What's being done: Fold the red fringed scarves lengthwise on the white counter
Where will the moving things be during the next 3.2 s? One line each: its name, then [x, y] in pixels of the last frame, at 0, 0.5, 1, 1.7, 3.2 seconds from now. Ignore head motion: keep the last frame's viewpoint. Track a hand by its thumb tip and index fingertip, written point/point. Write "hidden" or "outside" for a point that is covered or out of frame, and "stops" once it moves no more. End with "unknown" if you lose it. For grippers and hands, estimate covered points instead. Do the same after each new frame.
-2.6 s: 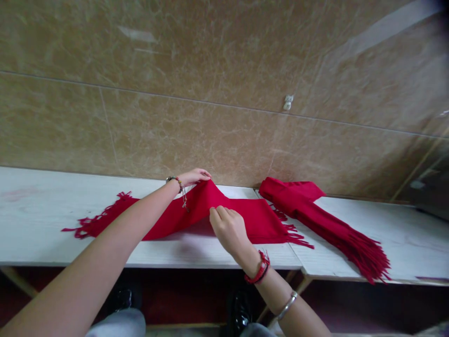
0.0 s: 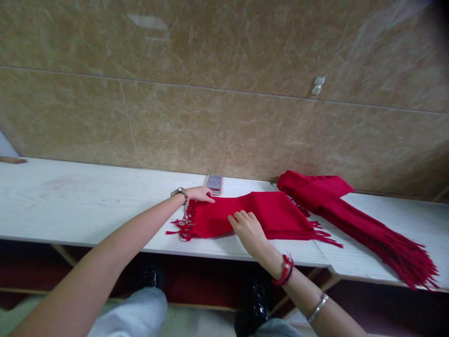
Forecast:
red fringed scarf: [251, 209] [246, 207] [278, 206] [278, 211] [268, 217]
left hand: [214, 203]/[211, 203] [230, 189]/[231, 189] [275, 169]/[276, 168] [264, 182]/[262, 183] [248, 194]/[249, 187]
right hand: [234, 225]/[231, 223] [250, 220]/[244, 219] [311, 211]/[297, 192] [307, 216]/[294, 210] [261, 206]/[260, 197]

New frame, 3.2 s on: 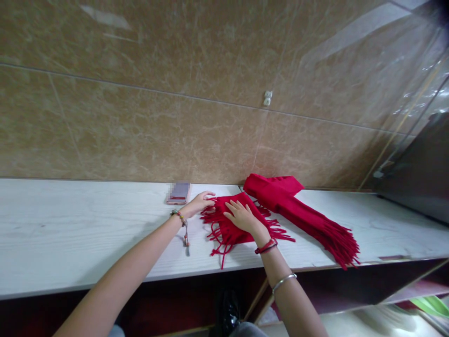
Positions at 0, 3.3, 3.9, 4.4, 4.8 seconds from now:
red fringed scarf: [232, 223] [163, 216] [152, 214] [150, 214] [142, 217]
right hand: [224, 213]/[224, 203] [198, 218]/[196, 207] [192, 226]/[190, 215] [187, 222]/[185, 209] [191, 226]/[190, 215]

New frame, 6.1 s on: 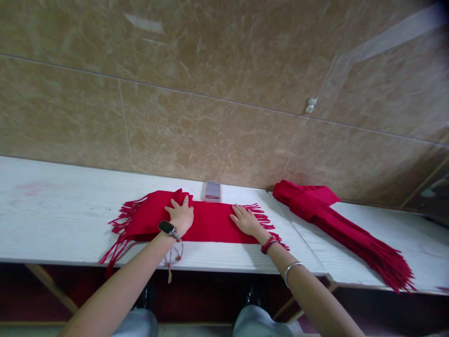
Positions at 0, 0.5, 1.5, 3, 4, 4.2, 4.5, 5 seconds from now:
red fringed scarf: [196, 219] [188, 225] [176, 222] [154, 216] [147, 217] [146, 216] [154, 223] [143, 225]
left hand: [189, 211]/[193, 209] [159, 205]/[164, 206] [174, 207]/[174, 199] unknown
right hand: [232, 217]/[232, 208] [251, 222]/[249, 213] [234, 216]/[234, 206] [277, 224]/[272, 218] [274, 229]/[268, 222] [235, 219]/[233, 209] [176, 215]/[177, 205] [116, 208]/[118, 199]

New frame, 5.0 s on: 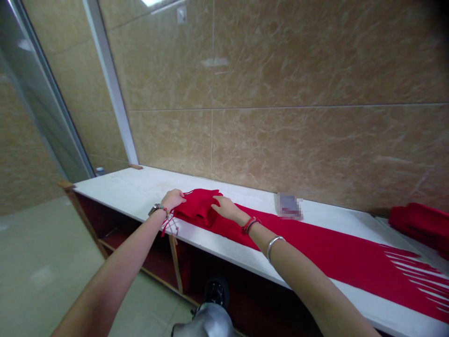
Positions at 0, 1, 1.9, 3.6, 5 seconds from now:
red fringed scarf: [228, 223] [246, 227] [267, 224] [275, 234] [260, 226]
left hand: [185, 201]/[184, 200] [211, 193]/[210, 188] [194, 205]/[192, 203] [194, 206]/[193, 207] [225, 200]/[222, 191]
right hand: [213, 205]/[211, 198] [240, 202]/[241, 201] [299, 210]/[297, 206] [343, 248]/[336, 228] [391, 255]/[377, 241]

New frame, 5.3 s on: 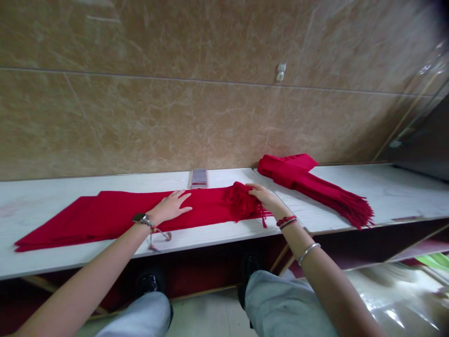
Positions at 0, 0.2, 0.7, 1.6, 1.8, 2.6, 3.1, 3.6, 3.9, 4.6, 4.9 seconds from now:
red fringed scarf: [144, 210] [141, 209] [141, 210] [163, 210] [166, 210] [172, 206] [169, 209] stops
left hand: [192, 209]/[191, 195] [185, 208]/[182, 196] [187, 218]/[188, 204] [227, 196]/[228, 190] stops
right hand: [248, 194]/[242, 187] [247, 196]/[241, 192] [262, 186]/[258, 185] [246, 189]/[239, 188] [256, 190]/[250, 192] [259, 196]/[253, 199] [275, 199]/[269, 202] [288, 203]/[281, 206] [270, 212]/[260, 214] [266, 212]/[259, 211] [272, 215]/[268, 215]

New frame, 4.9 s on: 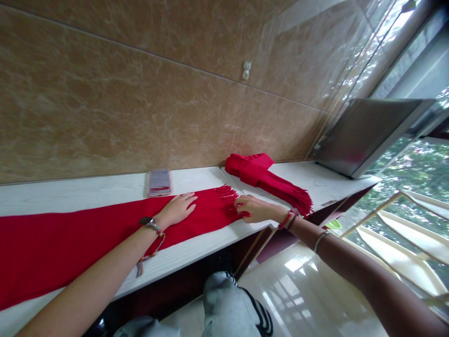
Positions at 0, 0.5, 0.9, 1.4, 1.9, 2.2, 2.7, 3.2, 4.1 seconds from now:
right hand: [243, 218]/[239, 219] [249, 211]/[247, 212] [232, 215]/[227, 218] [228, 198]/[223, 199] [230, 188]/[226, 189] [227, 188]/[224, 191] [226, 195]/[223, 197] [220, 190]/[217, 191] [218, 197]/[214, 187]

